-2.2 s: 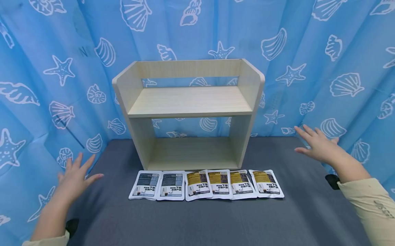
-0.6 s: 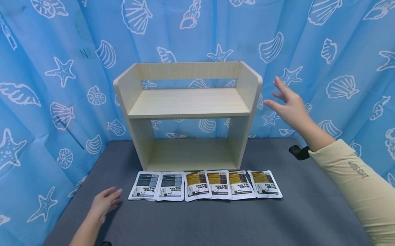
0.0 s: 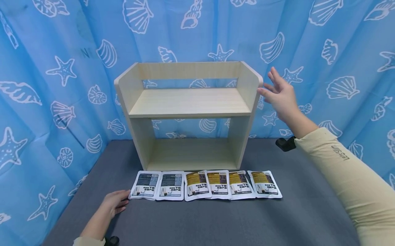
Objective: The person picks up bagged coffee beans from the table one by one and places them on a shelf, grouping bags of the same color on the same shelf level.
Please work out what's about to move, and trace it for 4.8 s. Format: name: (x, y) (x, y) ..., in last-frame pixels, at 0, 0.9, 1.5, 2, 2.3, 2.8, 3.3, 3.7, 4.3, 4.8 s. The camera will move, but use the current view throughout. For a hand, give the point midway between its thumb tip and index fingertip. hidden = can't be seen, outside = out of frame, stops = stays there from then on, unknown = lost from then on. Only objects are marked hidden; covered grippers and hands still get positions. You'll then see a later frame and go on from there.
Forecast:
blue and white coffee bag: (145, 185) (145, 186) (144, 186) (143, 186) (143, 184) (142, 179) (140, 175) (139, 172) (138, 167) (138, 164)
left hand: (131, 192) (137, 194) (132, 192) (132, 189) (131, 188) (130, 184) (128, 180) (127, 177) (125, 172) (123, 170)
right hand: (269, 77) (261, 79) stops

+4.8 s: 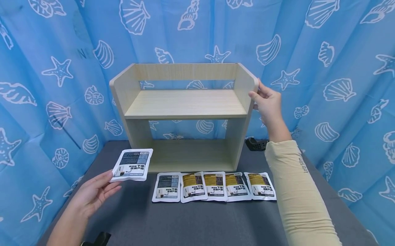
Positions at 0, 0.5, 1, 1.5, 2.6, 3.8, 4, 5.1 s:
blue and white coffee bag: (132, 165) (130, 159) (129, 154) (129, 147) (136, 126) (143, 111) (143, 109) (145, 104)
left hand: (118, 171) (113, 166) (111, 160) (111, 154) (121, 131) (131, 113) (134, 112) (137, 112)

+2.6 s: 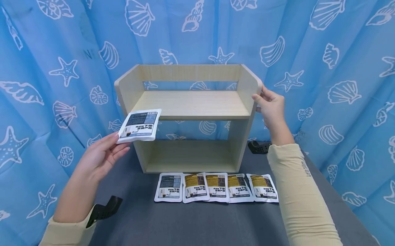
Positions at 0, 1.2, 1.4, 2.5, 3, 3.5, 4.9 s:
blue and white coffee bag: (140, 126) (147, 111) (147, 109) (149, 104) stops
left hand: (126, 130) (135, 113) (138, 112) (140, 112) (138, 128) (137, 142) (150, 168)

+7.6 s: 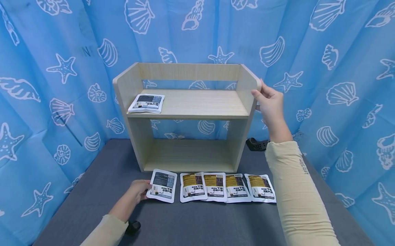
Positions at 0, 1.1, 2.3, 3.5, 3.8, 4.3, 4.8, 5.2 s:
blue and white coffee bag: (162, 186) (160, 177) (160, 160) (163, 136) (165, 131) (169, 123) (172, 116) (174, 115)
left hand: (155, 186) (151, 176) (150, 158) (150, 135) (152, 129) (158, 122) (161, 117) (165, 118)

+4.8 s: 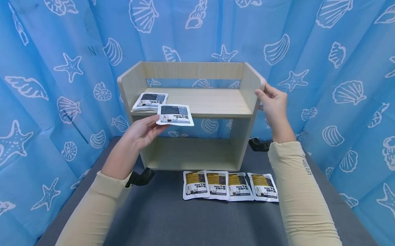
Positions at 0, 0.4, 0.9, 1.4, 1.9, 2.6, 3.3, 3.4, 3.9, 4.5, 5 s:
blue and white coffee bag: (175, 115) (177, 114) (183, 109) (183, 106) (183, 104) (182, 103) (179, 100) stops
left hand: (164, 115) (168, 117) (171, 110) (173, 107) (176, 108) (172, 107) (172, 105) (172, 105) (166, 111) (164, 128) (161, 136)

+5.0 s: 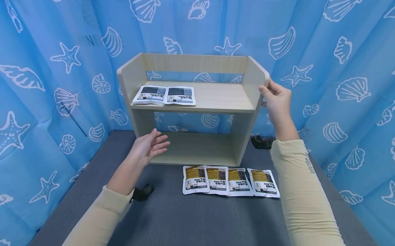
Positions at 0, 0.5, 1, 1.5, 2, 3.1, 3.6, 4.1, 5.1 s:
left hand: (161, 131) (153, 134) (143, 137) (134, 134) (130, 128) (135, 114) stops
right hand: (267, 80) (266, 86) (279, 112) (289, 138) (293, 153) (288, 179) unknown

